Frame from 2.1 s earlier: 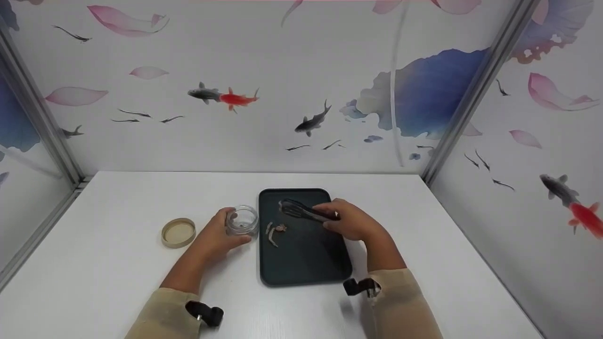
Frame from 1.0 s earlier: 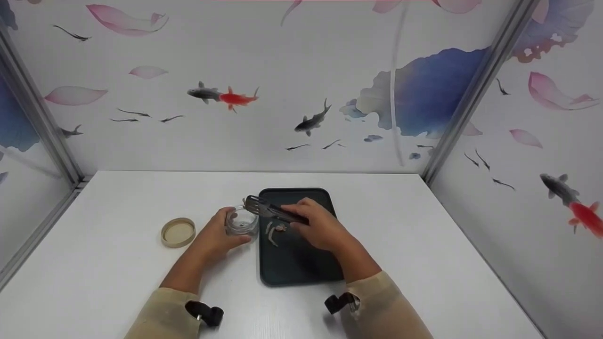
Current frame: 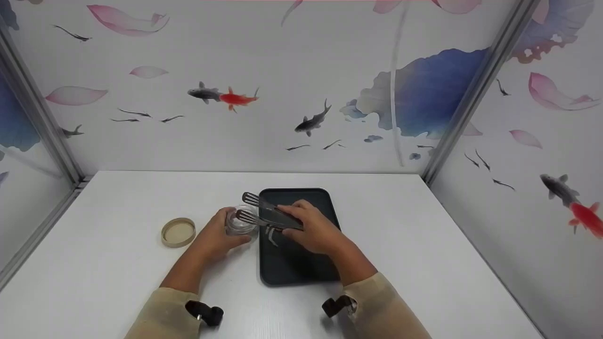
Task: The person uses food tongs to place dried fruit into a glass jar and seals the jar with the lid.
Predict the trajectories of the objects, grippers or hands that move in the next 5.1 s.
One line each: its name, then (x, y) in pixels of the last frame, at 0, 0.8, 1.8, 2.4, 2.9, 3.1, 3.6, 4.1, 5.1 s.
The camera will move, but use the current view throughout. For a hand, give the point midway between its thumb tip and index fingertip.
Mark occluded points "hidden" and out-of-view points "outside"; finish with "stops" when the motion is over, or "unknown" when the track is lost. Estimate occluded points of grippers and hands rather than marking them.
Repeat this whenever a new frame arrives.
metal food tongs: (273, 217) (292, 212) (305, 225) (306, 225) (306, 223) (306, 220) (304, 215) (298, 210) (274, 213)
short brown dried fruit piece: (280, 228) (280, 228) (280, 228) (281, 226) (281, 224) (281, 219) (279, 209) (274, 203) (246, 205)
right hand: (285, 218) (304, 214) (318, 228) (319, 228) (319, 227) (319, 224) (317, 218) (312, 214) (288, 216)

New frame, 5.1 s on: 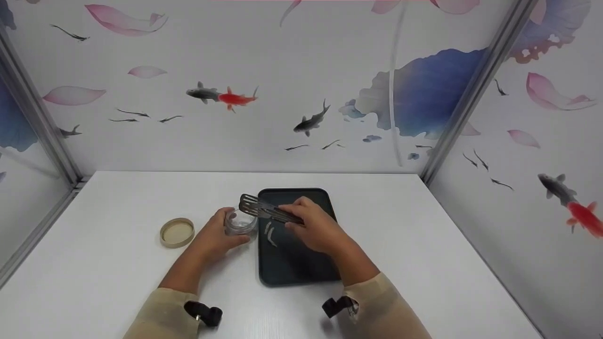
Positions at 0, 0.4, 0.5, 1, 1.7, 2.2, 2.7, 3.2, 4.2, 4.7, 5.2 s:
metal food tongs: (273, 213) (268, 215) (268, 215) (271, 213) (284, 210) (293, 214) (293, 221) (291, 223) (295, 218) (294, 224) (297, 231)
right hand: (287, 216) (283, 218) (283, 218) (284, 216) (298, 213) (305, 216) (305, 222) (303, 226) (307, 221) (308, 226) (311, 233)

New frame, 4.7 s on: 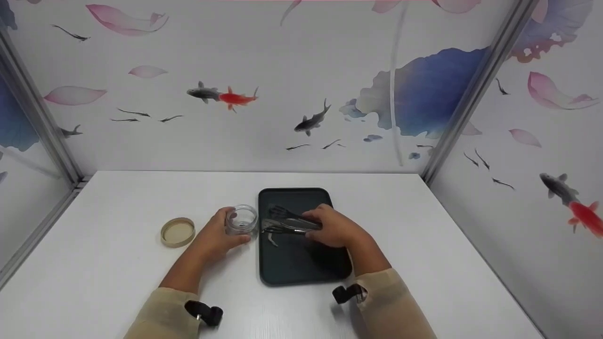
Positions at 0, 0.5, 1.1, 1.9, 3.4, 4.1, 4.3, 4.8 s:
metal food tongs: (295, 224) (298, 231) (297, 233) (298, 232) (274, 211) (269, 215) (272, 214) (279, 209)
long curved dried fruit strip: (271, 239) (271, 239) (269, 232) (269, 229) (245, 199) (242, 205) hidden hidden
right hand: (309, 225) (311, 233) (312, 235) (312, 234) (288, 215) (284, 218) (285, 217) (293, 213)

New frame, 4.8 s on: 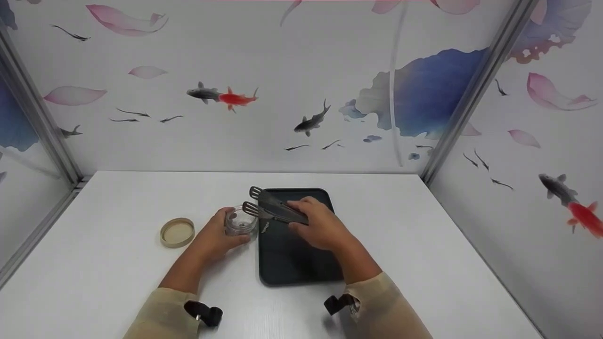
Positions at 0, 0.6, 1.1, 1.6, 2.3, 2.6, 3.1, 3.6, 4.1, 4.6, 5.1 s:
metal food tongs: (279, 209) (290, 209) (294, 216) (293, 226) (293, 226) (294, 227) (295, 221) (295, 212) (275, 213) (267, 213) (269, 211)
thin pale dried fruit strip: (265, 227) (265, 227) (265, 227) (265, 227) (267, 224) (268, 222) (269, 215) (268, 204) (248, 201) (241, 202) hidden
right hand: (293, 213) (303, 213) (306, 220) (306, 227) (308, 229) (309, 228) (309, 225) (306, 216) (290, 216) (282, 218) (283, 215)

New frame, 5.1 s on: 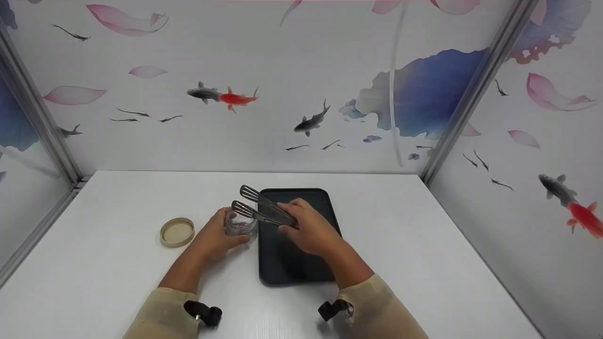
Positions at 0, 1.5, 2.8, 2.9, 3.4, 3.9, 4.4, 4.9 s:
metal food tongs: (269, 211) (346, 191) (373, 208) (373, 209) (369, 203) (376, 219) stops
right hand: (283, 215) (351, 194) (380, 213) (380, 213) (374, 203) (348, 190) (304, 196) (275, 207)

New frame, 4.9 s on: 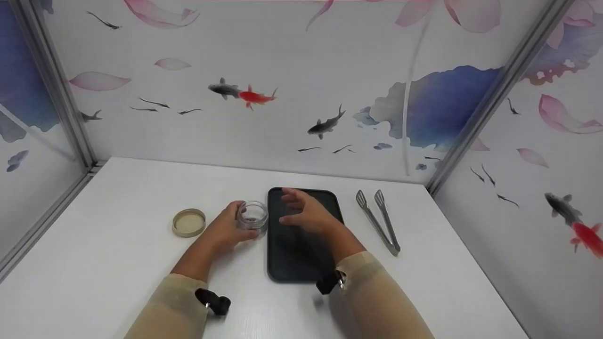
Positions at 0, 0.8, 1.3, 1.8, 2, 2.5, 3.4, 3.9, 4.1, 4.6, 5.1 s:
round gold jar lid: (188, 223) (188, 223) (188, 223) (188, 223) (188, 223) (188, 223) (193, 221) (193, 222) (195, 221) (198, 222) (202, 218)
left hand: (256, 217) (257, 218) (256, 218) (256, 218) (254, 216) (220, 208) (196, 216) (197, 219) (199, 219) (204, 218) (209, 216)
right hand: (286, 205) (266, 215) (260, 219) stops

